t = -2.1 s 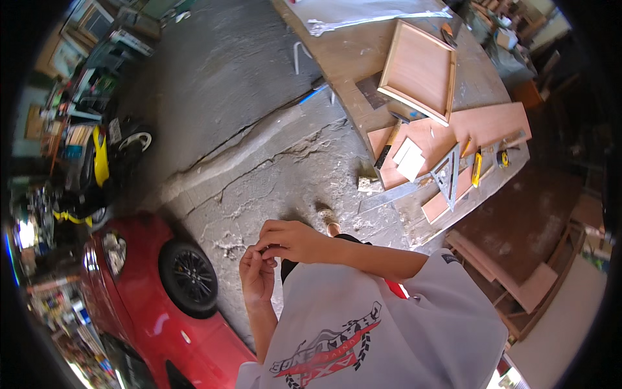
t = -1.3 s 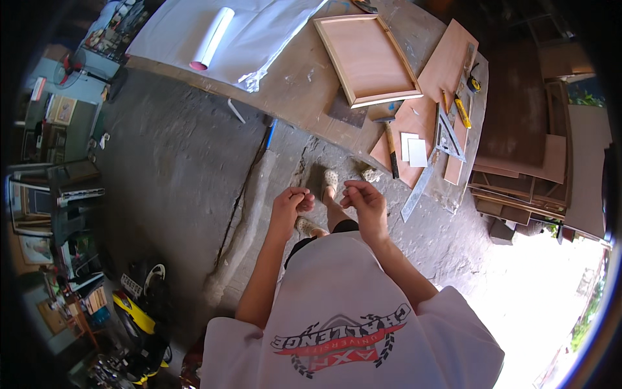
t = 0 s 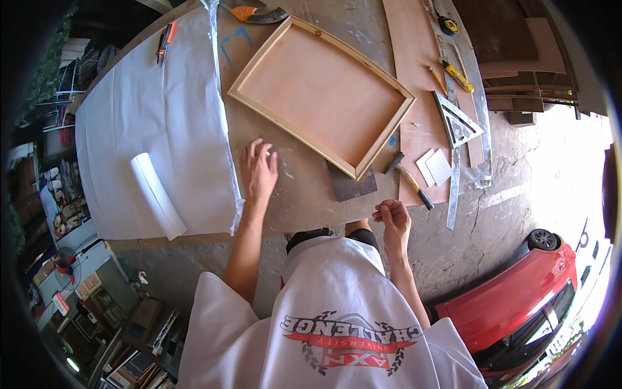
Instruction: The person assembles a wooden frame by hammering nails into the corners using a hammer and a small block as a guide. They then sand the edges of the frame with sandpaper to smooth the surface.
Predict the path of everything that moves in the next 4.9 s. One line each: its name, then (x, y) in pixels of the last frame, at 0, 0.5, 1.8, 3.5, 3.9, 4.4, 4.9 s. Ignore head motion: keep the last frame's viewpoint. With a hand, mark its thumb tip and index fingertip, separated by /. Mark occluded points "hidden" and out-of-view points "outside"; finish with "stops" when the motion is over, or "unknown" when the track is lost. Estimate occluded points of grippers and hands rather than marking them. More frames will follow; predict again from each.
wooden-handled hammer: (409, 180) (409, 180) (409, 180) (378, 152) (391, 172) (364, 222) (357, 213)
small metal nail: hidden (357, 197) (336, 209) hidden hidden (347, 181) (350, 182)
left hand: (271, 152)/(268, 146) (350, 197)/(351, 192) (332, 212)/(332, 208) (339, 183)/(341, 182) (342, 179)/(343, 178) (342, 182)/(345, 179) (344, 184)/(346, 180)
right hand: (383, 205)/(383, 203) (361, 201)/(360, 197) (338, 212)/(338, 210) (358, 163)/(367, 168) (378, 183)/(379, 182) (347, 241)/(353, 235) (346, 237)/(355, 228)

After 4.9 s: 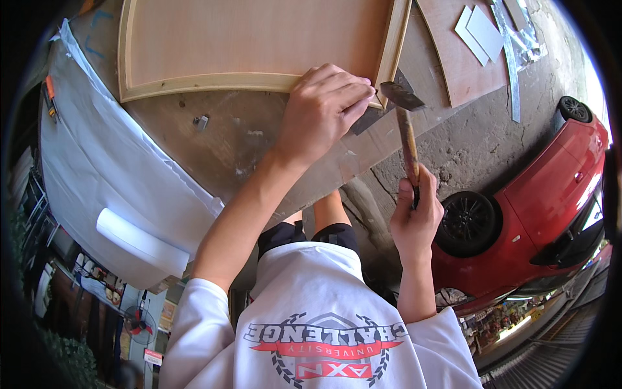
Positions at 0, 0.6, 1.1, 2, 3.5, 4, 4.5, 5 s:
wooden-handled hammer: (407, 138) (403, 140) (421, 140) (422, 143) (460, 179) (439, 148) (432, 146) (430, 93)
left hand: (366, 98)/(368, 90) (368, 99)/(370, 89) (368, 100)/(369, 91) (347, 107)/(350, 93) (345, 101)/(354, 91) (344, 102)/(354, 88) (213, 134)/(192, 123) (209, 134)/(199, 128)
right hand: (403, 182)/(412, 163) (406, 184)/(414, 165) (411, 184)/(423, 166) (410, 187)/(417, 171) (414, 183)/(417, 174) (418, 181)/(419, 178) (420, 176)/(414, 174) (429, 124)/(446, 110)

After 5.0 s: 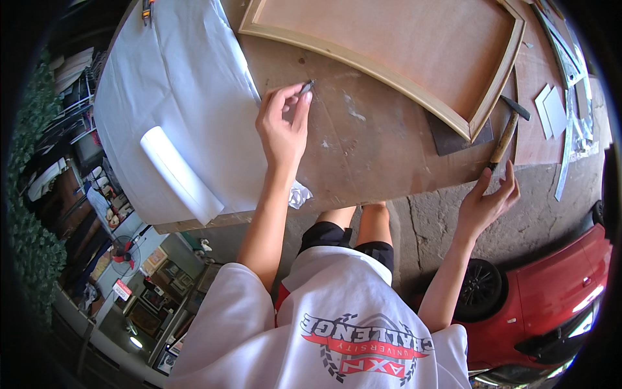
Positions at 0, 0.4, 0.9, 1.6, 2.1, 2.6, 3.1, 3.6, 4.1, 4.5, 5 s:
wooden-handled hammer: (506, 136) (506, 136) (506, 136) (506, 136) (506, 136) (506, 136) (506, 136) (506, 136) (513, 158) (485, 184) (492, 188)
small silver strip of fasteners: (305, 88) (310, 117) stops
small metal nail: hidden (312, 84) (383, 152) (429, 182) (410, 195) (432, 169) (429, 193) (448, 159) (463, 128) stops
left hand: (310, 100)/(304, 91) (307, 91)/(307, 75) (375, 153)/(371, 145) (418, 181)/(425, 178) (403, 197)/(409, 192) (392, 178)/(394, 168) (421, 198)/(426, 187) (443, 159)/(449, 155) (456, 128)/(459, 126) stops
right hand: (493, 172)/(510, 164) (464, 177)/(468, 165) (401, 184)/(412, 169) (423, 191)/(436, 186) (409, 203)/(416, 190) (438, 181)/(435, 173) (429, 196)/(441, 186) (469, 185)/(486, 176) (489, 182)/(491, 182) (463, 213)/(465, 213) (468, 220)/(470, 218)

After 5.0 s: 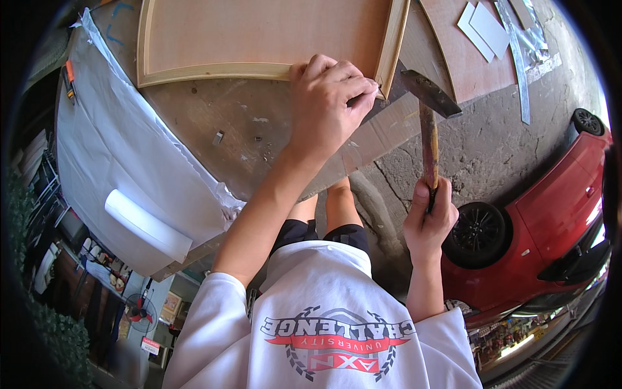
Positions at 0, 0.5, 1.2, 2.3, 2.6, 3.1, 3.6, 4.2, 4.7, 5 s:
wooden-handled hammer: (429, 141) (414, 138) (415, 138) (464, 184) (462, 177) (441, 143) (411, 134) (429, 133) (404, 128) (405, 126)
left hand: (372, 92)/(371, 91) (372, 91)/(372, 89) (371, 91)/(372, 89) (359, 102)/(361, 95) (359, 102)/(361, 95) (360, 102)/(361, 94) (363, 102)/(365, 88) (364, 97)/(363, 85) stops
right hand: (419, 182)/(421, 178) (414, 179)/(417, 177) (414, 180)/(416, 179) (421, 188)/(423, 184) (418, 179)/(419, 180) (415, 174)/(418, 176) (414, 175)/(416, 177) (415, 171)/(417, 171) (413, 163)/(416, 166) (412, 164)/(415, 168)

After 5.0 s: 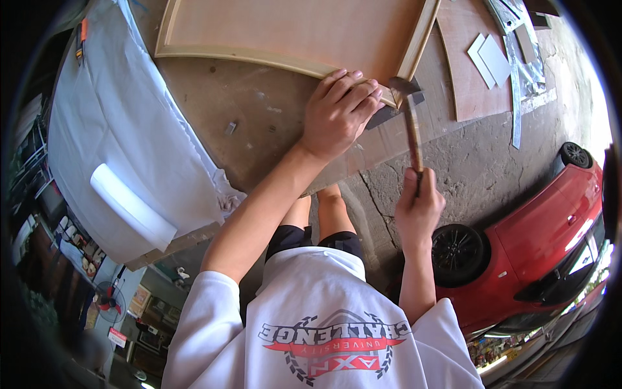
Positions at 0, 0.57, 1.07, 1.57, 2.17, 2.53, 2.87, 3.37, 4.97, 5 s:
wooden-handled hammer: (413, 134) (453, 141) (449, 134) (449, 132) (447, 123) (426, 130) (430, 130) (429, 132) (457, 117) (461, 120)
left hand: (377, 104)/(377, 93) (380, 106)/(384, 92) (371, 106)/(389, 95) (372, 105)/(389, 93) (380, 105)/(393, 92) (381, 105)/(384, 93) (382, 106)/(381, 94) (382, 104)/(381, 92) (376, 96)/(369, 83) (376, 96)/(370, 83)
right hand: (411, 172)/(413, 176) (433, 177)/(424, 172) (432, 167)/(431, 167) (434, 168)/(434, 168) (441, 161)/(442, 152) (435, 167)/(438, 153) (435, 169)/(439, 156) (436, 168)/(439, 156) (469, 141)/(469, 123) (471, 143)/(472, 125)

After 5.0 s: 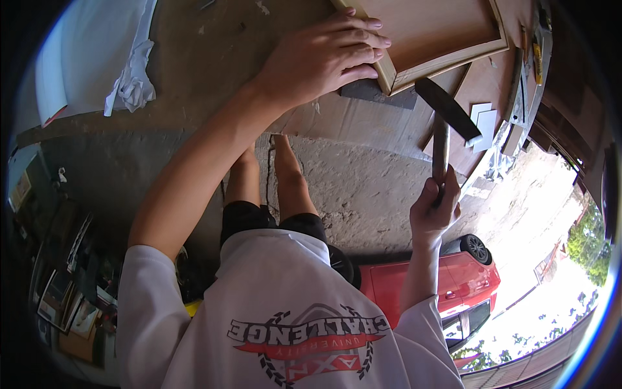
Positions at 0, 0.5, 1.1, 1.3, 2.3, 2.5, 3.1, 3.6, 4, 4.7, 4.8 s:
wooden-handled hammer: (441, 148) (444, 135) (448, 137) (450, 137) (460, 135) (457, 130) (452, 124) (452, 124) (452, 124) (441, 123) (439, 121)
small metal nail: hidden hidden hidden hidden hidden hidden (246, 32) (305, 79) (329, 127) (387, 76) (386, 75)
left hand: (371, 72)/(378, 55) (372, 71)/(378, 54) (373, 72)/(376, 55) (373, 70)/(377, 55) (377, 71)/(409, 74) (382, 76)/(402, 77) (243, 50)/(235, 28) (295, 78)/(298, 77) (323, 126)/(327, 115) (387, 73)/(396, 73) (386, 74)/(394, 72)
right hand: (431, 175)/(445, 159) (435, 167)/(450, 152) (434, 164)/(445, 148) (437, 163)/(447, 145) (438, 163)/(450, 155) (439, 155)/(453, 150) (395, 131)/(404, 118) (300, 92)/(310, 73) (332, 130)/(339, 125) (419, 152)/(437, 154) (415, 150)/(431, 150)

